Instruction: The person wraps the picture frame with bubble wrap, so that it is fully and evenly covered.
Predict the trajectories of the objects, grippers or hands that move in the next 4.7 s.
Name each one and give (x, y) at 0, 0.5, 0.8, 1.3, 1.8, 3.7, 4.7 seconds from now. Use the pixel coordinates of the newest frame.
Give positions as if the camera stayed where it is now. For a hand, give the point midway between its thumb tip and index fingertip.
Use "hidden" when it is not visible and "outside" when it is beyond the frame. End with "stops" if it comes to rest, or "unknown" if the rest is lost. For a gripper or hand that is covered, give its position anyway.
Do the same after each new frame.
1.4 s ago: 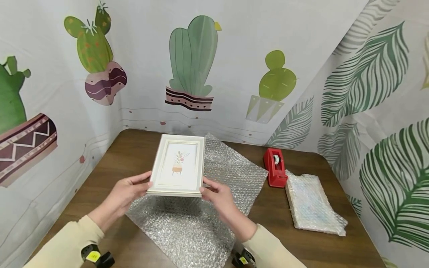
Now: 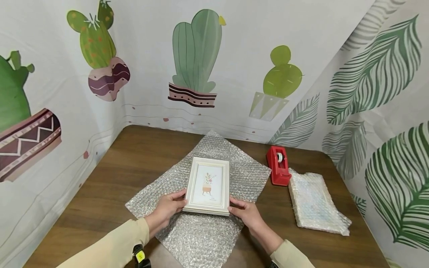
bubble wrap sheet: (204, 194) (204, 194) (204, 194) (204, 194) (205, 194) (211, 181) (211, 181)
right hand: (230, 204) (230, 207) (230, 207) (228, 218) (220, 253) (214, 186) (214, 183)

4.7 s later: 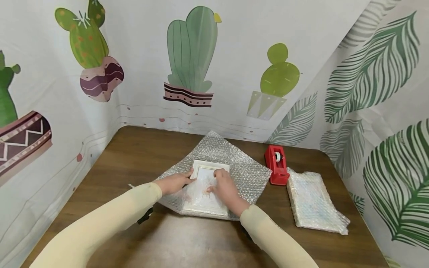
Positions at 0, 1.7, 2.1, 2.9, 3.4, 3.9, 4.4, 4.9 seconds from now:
bubble wrap sheet: (209, 182) (209, 183) (219, 180) stops
left hand: (192, 185) (165, 189) (195, 182) (211, 190) (210, 189) (211, 189) (215, 197) (219, 206)
right hand: (211, 184) (206, 193) (206, 192) (208, 194) (209, 194) (207, 193) (225, 195) (231, 192)

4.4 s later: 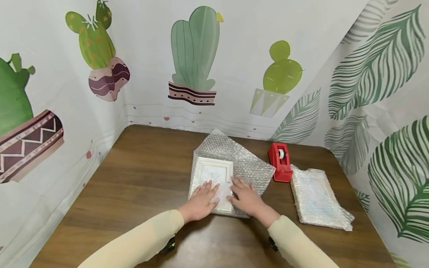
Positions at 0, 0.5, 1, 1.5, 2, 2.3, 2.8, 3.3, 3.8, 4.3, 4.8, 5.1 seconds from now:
left hand: (219, 193) (223, 202) stops
right hand: (228, 191) (234, 189) (257, 200) (260, 180) (238, 144) (233, 139) (214, 139) (215, 152) (213, 173) (209, 180) (208, 180) (211, 175)

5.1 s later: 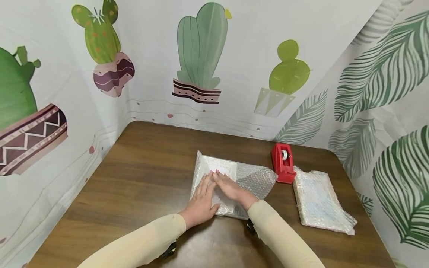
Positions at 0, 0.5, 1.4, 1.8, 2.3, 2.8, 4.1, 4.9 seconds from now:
bubble wrap sheet: (228, 186) (228, 186) (228, 186) (227, 185) (228, 186) (223, 185) (217, 186) (215, 184)
right hand: (213, 174) (225, 168) (257, 171) (257, 168) (258, 166) (246, 154) (230, 164) (222, 166)

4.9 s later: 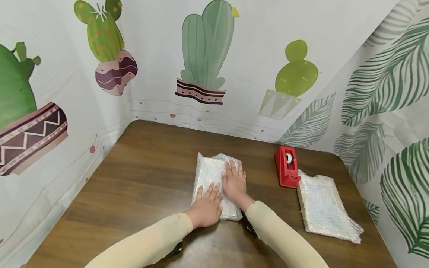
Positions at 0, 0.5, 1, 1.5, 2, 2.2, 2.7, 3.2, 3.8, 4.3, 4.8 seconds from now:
left hand: (222, 202) (221, 200) (218, 191) (217, 192) (217, 191) (216, 191) (217, 185) (219, 183) (213, 183) (221, 202) (221, 204)
right hand: (225, 168) (223, 169) (223, 168) (229, 178) (219, 186) (217, 187) (217, 193) stops

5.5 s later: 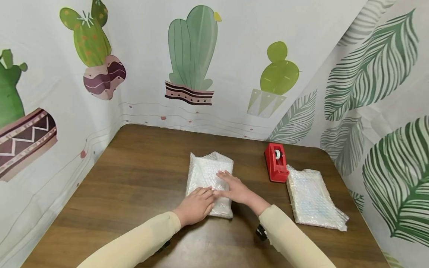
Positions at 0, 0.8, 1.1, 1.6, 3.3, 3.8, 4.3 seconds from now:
piece of clear tape: hidden (286, 168) (281, 168) (280, 169) hidden (302, 126) (312, 145)
right hand: (217, 183) (290, 164) (287, 167) (285, 167) unknown

